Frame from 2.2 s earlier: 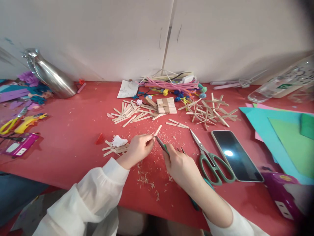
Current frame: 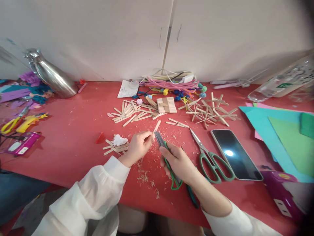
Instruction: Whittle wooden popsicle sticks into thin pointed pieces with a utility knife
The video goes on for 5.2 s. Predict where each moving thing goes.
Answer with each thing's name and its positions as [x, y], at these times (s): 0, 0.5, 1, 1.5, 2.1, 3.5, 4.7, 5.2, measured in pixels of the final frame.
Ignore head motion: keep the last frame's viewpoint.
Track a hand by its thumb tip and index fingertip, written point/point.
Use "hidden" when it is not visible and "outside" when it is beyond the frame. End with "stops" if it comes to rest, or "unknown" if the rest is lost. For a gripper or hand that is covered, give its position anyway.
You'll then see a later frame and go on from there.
green utility knife: [167, 156] [169, 149] [169, 151] [168, 149] [173, 150] [185, 139] [169, 148] [169, 148]
wooden popsicle stick: [156, 128] [154, 128] [155, 129] [158, 131] [157, 132] [167, 142] [153, 130] [153, 130]
left hand: [154, 136]/[152, 144] [155, 136]/[155, 142] [155, 136]/[153, 144] [155, 137]/[150, 146] [153, 139]/[148, 146] [163, 146]/[161, 153] [156, 136]/[155, 142] [155, 137]/[154, 142]
right hand: [161, 147]/[162, 154] [163, 149]/[168, 154] [164, 149]/[165, 156] [169, 153]/[168, 150] [171, 152]/[170, 154] [172, 136]/[176, 134] [166, 148]/[166, 147] [167, 148]/[167, 147]

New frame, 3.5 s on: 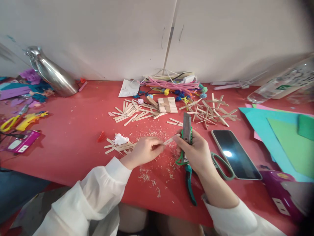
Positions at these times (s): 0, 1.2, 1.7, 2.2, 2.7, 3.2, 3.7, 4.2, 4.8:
green utility knife: [186, 138] [170, 147] [171, 147] [171, 149] [167, 158] [170, 149] [171, 147] [171, 147] [172, 150]
wooden popsicle stick: [168, 141] [155, 129] [155, 129] [155, 130] [152, 129] [152, 128] [153, 129] [155, 128] [155, 130]
left hand: [164, 146]/[163, 152] [158, 135]/[156, 141] [157, 136]/[156, 142] [157, 136]/[153, 143] [154, 135]/[152, 143] [157, 135]/[157, 140] [157, 136]/[157, 142] [157, 135]/[156, 141] [157, 136]/[152, 143]
right hand: [174, 135]/[177, 134] [168, 147]/[168, 146] [169, 147]/[168, 146] [166, 149]/[165, 151] [161, 148]/[163, 154] [164, 148]/[165, 152] [167, 147]/[165, 144] [167, 147]/[167, 146] [165, 149]/[167, 154]

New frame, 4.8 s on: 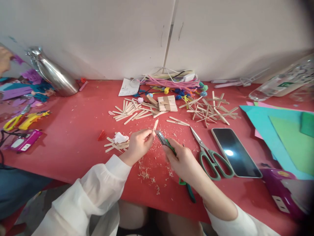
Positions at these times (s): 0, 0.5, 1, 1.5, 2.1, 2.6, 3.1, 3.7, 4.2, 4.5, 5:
green utility knife: [171, 148] [170, 147] [168, 146] [165, 156] [168, 163] [168, 148] [169, 146] [170, 146] [173, 145] [172, 145] [170, 146]
right hand: [164, 147]/[166, 152] [165, 146]/[164, 146] [164, 146]/[163, 146] [158, 147]/[161, 154] [160, 145]/[157, 148] [163, 147]/[166, 153] [165, 147]/[164, 146] [165, 147]/[165, 146] [169, 144]/[169, 143] [167, 146]/[167, 146] [166, 146]/[169, 150]

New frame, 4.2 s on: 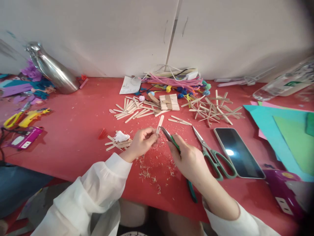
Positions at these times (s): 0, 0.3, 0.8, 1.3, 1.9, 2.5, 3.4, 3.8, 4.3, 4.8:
green utility knife: [175, 144] [174, 145] [172, 145] [171, 146] [169, 161] [167, 153] [172, 166] [175, 164] [176, 148] [180, 139]
wooden popsicle stick: [159, 127] [156, 126] [156, 126] [156, 127] [154, 127] [153, 127] [153, 131] [154, 128] [156, 125] [167, 137]
left hand: [159, 134]/[155, 142] [158, 134]/[157, 139] [158, 133]/[158, 139] [159, 135]/[159, 141] [155, 133]/[153, 141] [156, 133]/[155, 139] [155, 136]/[159, 137] [153, 131]/[157, 128] [157, 131]/[156, 136] [168, 146]/[162, 152]
right hand: [170, 144]/[170, 142] [169, 145]/[169, 146] [167, 146]/[171, 149] [166, 146]/[170, 152] [161, 146]/[163, 151] [161, 147]/[166, 155] [163, 147]/[156, 147] [165, 146]/[159, 148] [170, 138]/[169, 140] [168, 138]/[173, 136]

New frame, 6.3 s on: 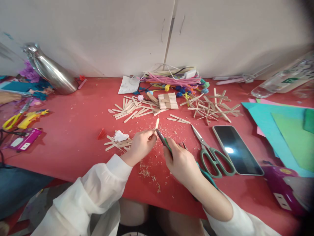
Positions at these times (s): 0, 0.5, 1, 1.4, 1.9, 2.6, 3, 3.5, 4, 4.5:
green utility knife: [167, 146] [178, 139] [178, 138] [182, 136] [171, 142] [169, 147] [168, 154] [169, 144] [167, 153] [170, 158]
wooden popsicle stick: [156, 127] [155, 126] [166, 138] [167, 138] [156, 126] [155, 126] [154, 123] [153, 123] [153, 126] [152, 123]
left hand: [157, 134]/[155, 141] [158, 132]/[157, 140] [164, 143]/[159, 153] [165, 147]/[162, 156] [160, 133]/[160, 139] [158, 134]/[156, 141] [157, 132]/[156, 139] [157, 132]/[157, 138] [155, 133]/[155, 141] [155, 131]/[156, 138]
right hand: [166, 148]/[163, 144] [170, 140]/[174, 146] [168, 137]/[172, 136] [171, 135]/[176, 133] [167, 144]/[166, 143] [164, 146]/[166, 151] [162, 143]/[158, 145] [165, 145]/[164, 147] [161, 146]/[161, 151] [162, 142]/[157, 144]

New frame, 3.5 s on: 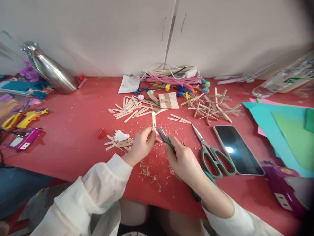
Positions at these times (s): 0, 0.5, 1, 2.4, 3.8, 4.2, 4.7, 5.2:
green utility knife: [170, 144] [167, 153] [170, 158] [177, 139] [169, 142] [169, 143] [166, 159] [167, 146]
right hand: [166, 145]/[165, 147] [161, 146]/[162, 151] [163, 142]/[157, 144] [172, 137]/[175, 142] [164, 144]/[169, 149] [165, 145]/[171, 148] [160, 145]/[160, 151] [160, 146]/[167, 151]

